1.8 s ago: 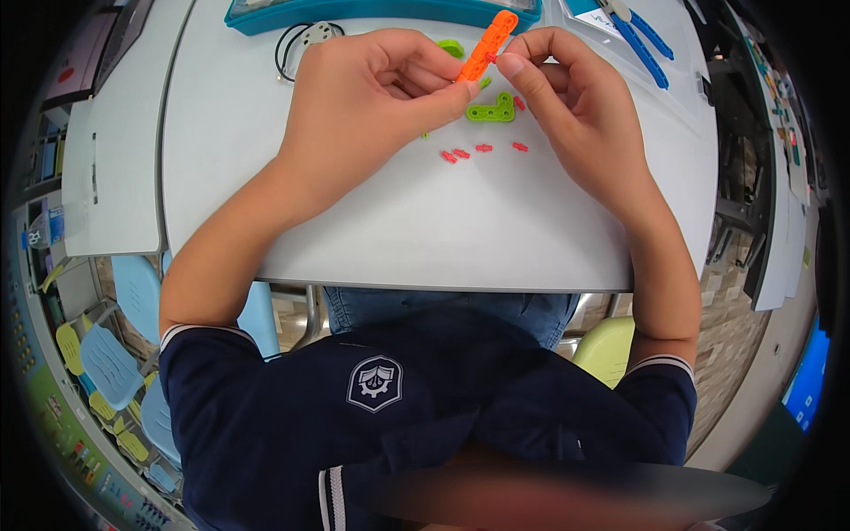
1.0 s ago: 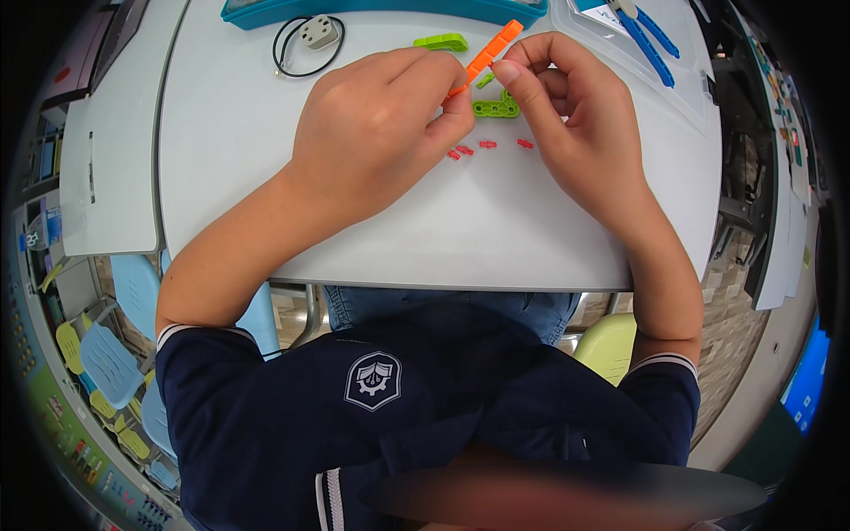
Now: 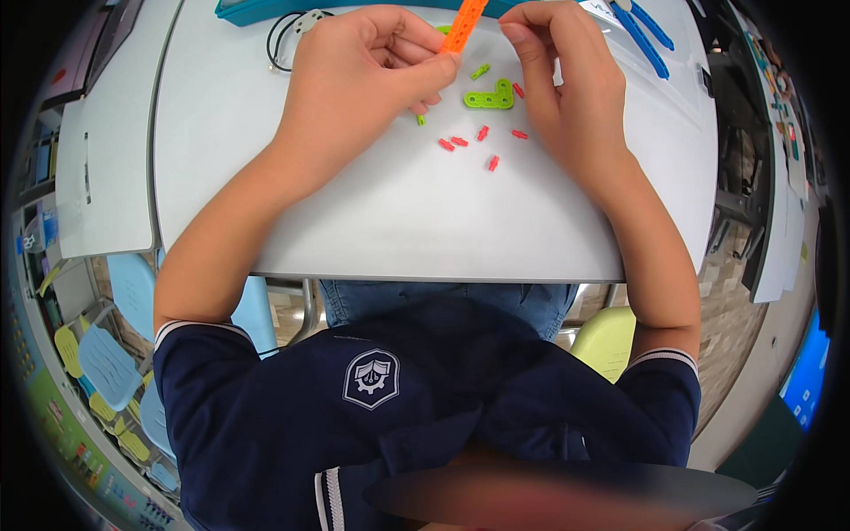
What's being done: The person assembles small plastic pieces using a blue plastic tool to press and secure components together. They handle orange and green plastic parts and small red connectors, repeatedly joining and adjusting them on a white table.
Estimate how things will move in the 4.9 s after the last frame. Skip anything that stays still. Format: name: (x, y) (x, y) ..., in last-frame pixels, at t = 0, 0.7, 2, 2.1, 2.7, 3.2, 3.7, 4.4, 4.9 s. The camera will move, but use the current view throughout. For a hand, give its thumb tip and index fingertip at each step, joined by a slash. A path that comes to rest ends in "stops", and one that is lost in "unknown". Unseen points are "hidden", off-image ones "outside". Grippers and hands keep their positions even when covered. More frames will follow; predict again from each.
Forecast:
orange perforated beam: (464, 24) (447, 11) (480, 44) (479, 45) (482, 46) (476, 52) (476, 61) (481, 56) (482, 58)
green connector pin: (479, 70) (479, 70) (526, 23) (526, 22) (513, 21) (512, 26) (515, 29) stops
small red connector pin: (493, 163) (491, 209) (487, 138) stops
left hand: (447, 65)/(441, 56) (439, 32)/(433, 19) (462, 84)/(453, 78) (462, 86)/(453, 80) (470, 89)/(456, 84) (464, 94)/(451, 83) (460, 96)/(455, 88) (453, 97)/(452, 90) (457, 104)/(454, 93)
right hand: (512, 31)/(513, 22) (504, 204)/(504, 190) (538, 31)/(532, 16) (540, 31)/(532, 14) (532, 26)/(535, 18) (527, 36)/(541, 33) (527, 46)/(545, 43) (531, 48)/(547, 45) (522, 45)/(538, 47)

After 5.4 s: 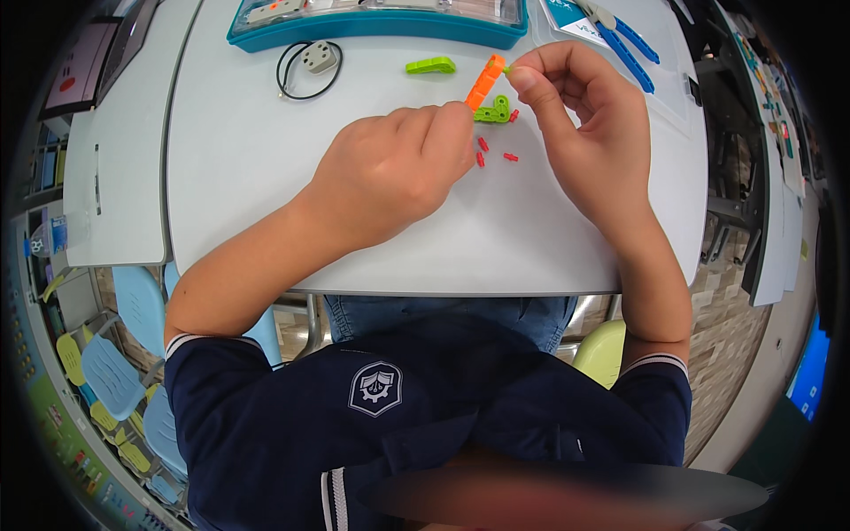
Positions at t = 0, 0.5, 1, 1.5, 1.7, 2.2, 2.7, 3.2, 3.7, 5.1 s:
orange perforated beam: (482, 89) (486, 89) (498, 104) (503, 116) (503, 120) (507, 120) (486, 98) (397, 24) (423, 30) (439, 50)
green connector pin: (507, 72) (516, 70) (532, 91) (544, 102) (547, 103) (539, 87) (507, 56) hidden hidden hidden
green connector pin: (418, 156) (418, 156) (418, 156) (418, 156) (418, 156) (418, 156) (418, 156) (418, 156) (427, 121) (479, 82)
left hand: (444, 133)/(447, 122) (451, 134)/(454, 121) (466, 149)/(451, 138) (460, 149)/(461, 137) (467, 154)/(465, 140) (474, 157)/(472, 134) (482, 113)/(491, 91) outside (397, 11)/outside (423, 48)/(432, 37)
right hand: (511, 74)/(517, 76) (516, 73)/(515, 67) (532, 89)/(506, 79) (547, 110)/(512, 101) (541, 116)/(517, 101) (542, 100)/(520, 98) (520, 64)/(490, 67) (451, 130)/(434, 115) (455, 113)/(439, 101) (492, 82)/(489, 62)

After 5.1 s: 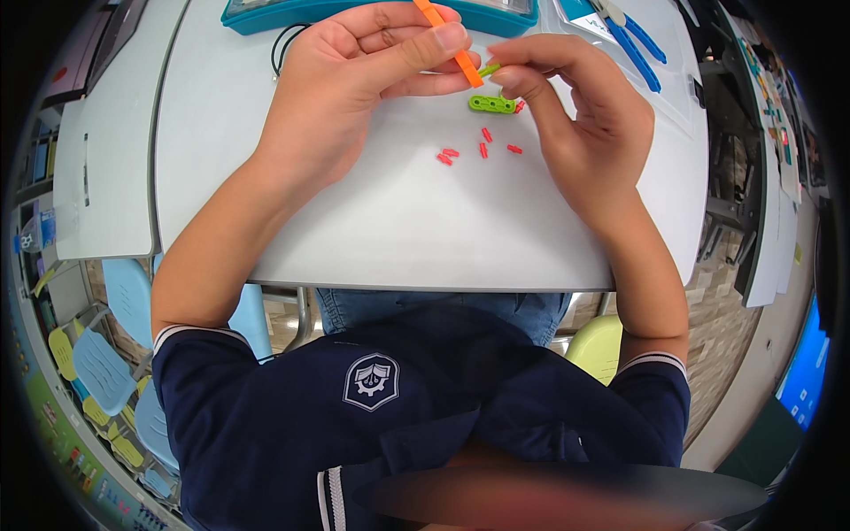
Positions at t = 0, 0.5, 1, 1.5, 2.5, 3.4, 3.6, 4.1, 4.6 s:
orange perforated beam: (445, 36) (445, 28) (443, 32) (446, 34) (413, 12) (433, 32) (459, 58) (481, 87) (474, 96)
green connector pin: hidden hidden hidden hidden hidden hidden (453, 11) (479, 38) (469, 46)
green connector pin: (489, 70) (496, 48) (495, 60) (480, 71) (427, 23) (455, 71) (472, 107) (485, 137) (489, 149)
small red connector pin: (486, 134) (486, 134) (486, 134) (486, 134) (486, 134) (513, 70) (519, 53) (497, 58) (492, 62)
left hand: (429, 32)/(438, 23) (413, 21)/(431, 13) (416, 28)/(434, 20) (414, 22)/(432, 14) outside (434, 39)/(439, 16) (467, 73)/(474, 42) (486, 108)/(495, 68) (485, 109)/(489, 86)
right hand: (500, 72)/(499, 50) (496, 78)/(504, 44) (490, 80)/(501, 57) (499, 77)/(499, 56) (499, 76)/(487, 52) (506, 100)/(503, 86) (518, 62)/(513, 52) (510, 57)/(504, 50) (498, 63)/(504, 59)

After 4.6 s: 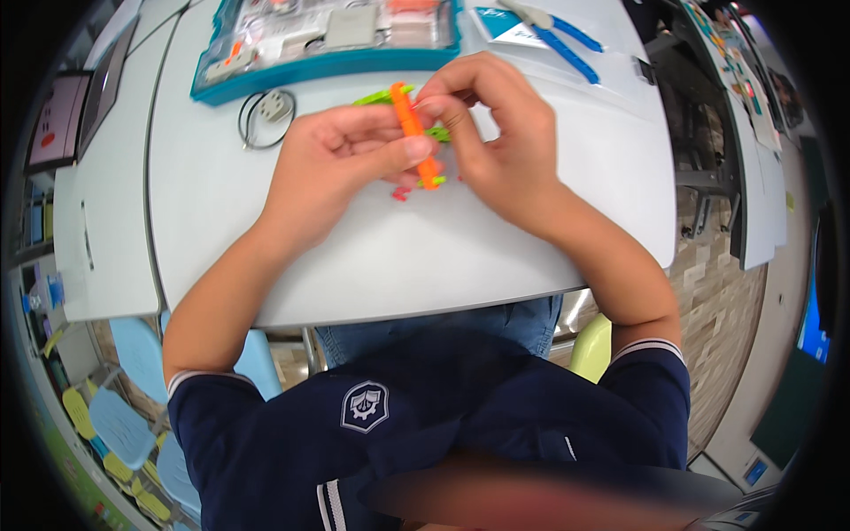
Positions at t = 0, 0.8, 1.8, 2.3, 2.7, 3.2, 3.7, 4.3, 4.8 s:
orange perforated beam: (414, 135) (415, 139) (414, 134) (367, 84) (376, 90) (390, 102) (395, 108) (390, 106) (375, 90)
green connector pin: (402, 90) (398, 94) (397, 90) (338, 50) (349, 54) (366, 61) (371, 67) (366, 67) (346, 56)
green connector pin: (436, 181) (440, 184) (439, 174) (399, 116) (407, 125) (421, 141) (424, 146) (421, 146) (408, 124)
small red connector pin: (423, 181) (423, 181) (423, 181) (423, 181) (418, 155) (411, 116) (409, 129) (406, 130) (397, 108)
small red connector pin: (416, 105) (412, 103) (405, 106) (352, 62) (361, 66) (377, 76) (379, 82) (377, 80) (362, 67)
left hand: (423, 147)/(430, 121) (418, 148)/(433, 128) (422, 146)/(434, 118) (370, 88)/(382, 68) (379, 95)/(389, 73) (391, 109)/(405, 84) (394, 111)/(409, 93) (394, 114)/(404, 92) (373, 98)/(384, 78)
right hand: (431, 99)/(434, 95) (417, 104)/(419, 101) (421, 107)/(417, 97) (441, 169)/(443, 147) (446, 134)/(452, 122) (436, 114)/(427, 101) (440, 110)/(434, 112) (439, 120)/(437, 116) (473, 161)/(476, 157)

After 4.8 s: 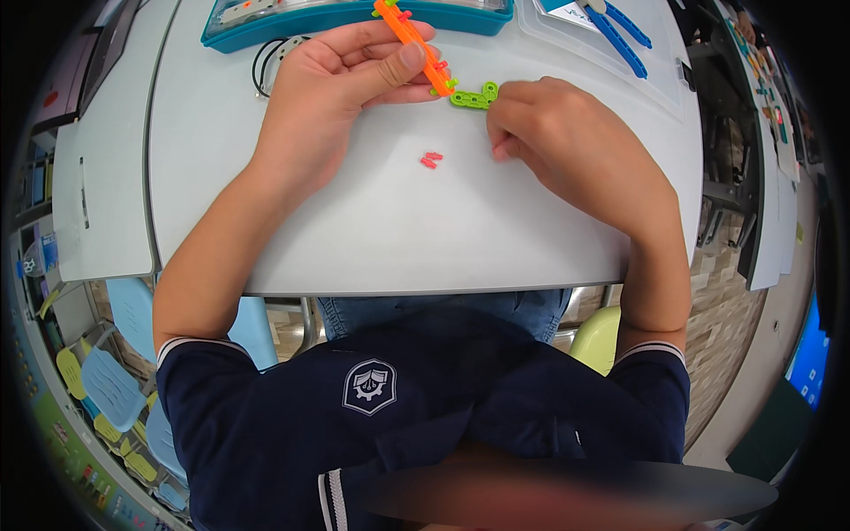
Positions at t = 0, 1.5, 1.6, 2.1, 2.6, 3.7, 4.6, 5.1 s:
orange perforated beam: (413, 45) (456, 91) (456, 91) (439, 66) (437, 68) (441, 87) (444, 87) (427, 63)
green connector pin: (384, 5) (447, 45) (447, 44) (420, 21) (421, 22) (433, 41) (443, 46) (415, 18)
green connector pin: (445, 86) (471, 140) (471, 140) (457, 110) (459, 111) (453, 135) (453, 130) (446, 108)
small red connector pin: (441, 65) (476, 122) (476, 122) (460, 91) (458, 93) (459, 118) (461, 116) (449, 89)
small red connector pin: (405, 16) (459, 65) (460, 63) (437, 37) (434, 38) (445, 61) (452, 64) (430, 35)
small red connector pin: (501, 153) (464, 81) (462, 79) (444, 54) (442, 56) (450, 80) (454, 83) (438, 54)
small red connector pin: hidden hidden hidden (501, 104) (498, 73) (458, 100) (457, 101) (444, 72)
left hand: (412, 53)/(423, 35) (464, 108)/(472, 80) (465, 109)/(472, 83) (447, 74)/(451, 51) (440, 74)/(449, 52) (443, 99)/(449, 69) (449, 105)/(449, 74) (432, 77)/(436, 46)
right hand: (509, 135)/(514, 131) (481, 76)/(483, 75) (480, 81)/(480, 79) (520, 97)/(525, 75) (511, 81)/(519, 70) (478, 98)/(478, 86) (471, 103)/(470, 87) (482, 111)/(479, 83)

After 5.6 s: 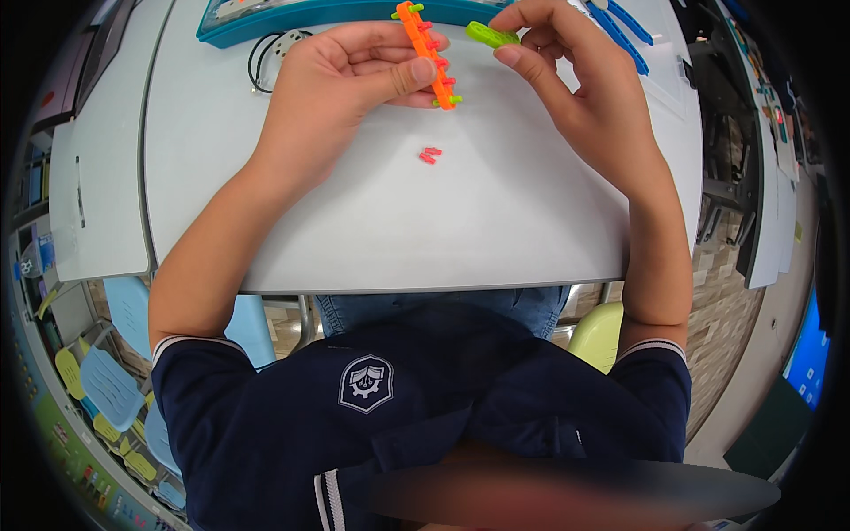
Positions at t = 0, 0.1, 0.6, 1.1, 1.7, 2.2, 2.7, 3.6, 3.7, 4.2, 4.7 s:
orange perforated beam: (426, 56) (429, 58) (429, 54) (420, 44) (427, 63) (428, 63) (427, 64) (416, 44) (400, 28) (389, 21) (425, 46)
green L-shaped bracket: (493, 36) (494, 33) (482, 37) (456, 59) (458, 78) (457, 80) (454, 84) (451, 70) (430, 44) (414, 28) (453, 76)
green connector pin: (410, 9) (414, 12) (411, 7) (391, 6) (407, 18) (409, 18) (409, 19) (390, 5) hidden hidden hidden
small red connector pin: (425, 25) (429, 29) (427, 23) (414, 15) (423, 32) (425, 33) (424, 34) (410, 14) (411, 13) (416, 11) (421, 9)
small red connector pin: (434, 44) (438, 48) (438, 43) (429, 32) (434, 49) (436, 50) (434, 51) (421, 31) (422, 31) (426, 30) (429, 30)
left hand: (432, 65)/(438, 41) (436, 69)/(442, 44) (436, 69)/(445, 42) (423, 53)/(437, 31) (432, 69)/(443, 55) (432, 68)/(443, 55) (430, 70)/(442, 57) (410, 48)/(426, 32) (381, 25)/(400, 9) (353, 10)/outside (409, 50)/(425, 27)
right hand: (505, 63)/(499, 29) (502, 58)/(494, 21) (493, 66)/(481, 39) (466, 91)/(451, 37) (462, 111)/(456, 69) (465, 113)/(453, 65) (460, 116)/(452, 69) (463, 101)/(461, 51) (484, 80)/(482, 31) (458, 111)/(447, 60) (479, 86)/(461, 76)

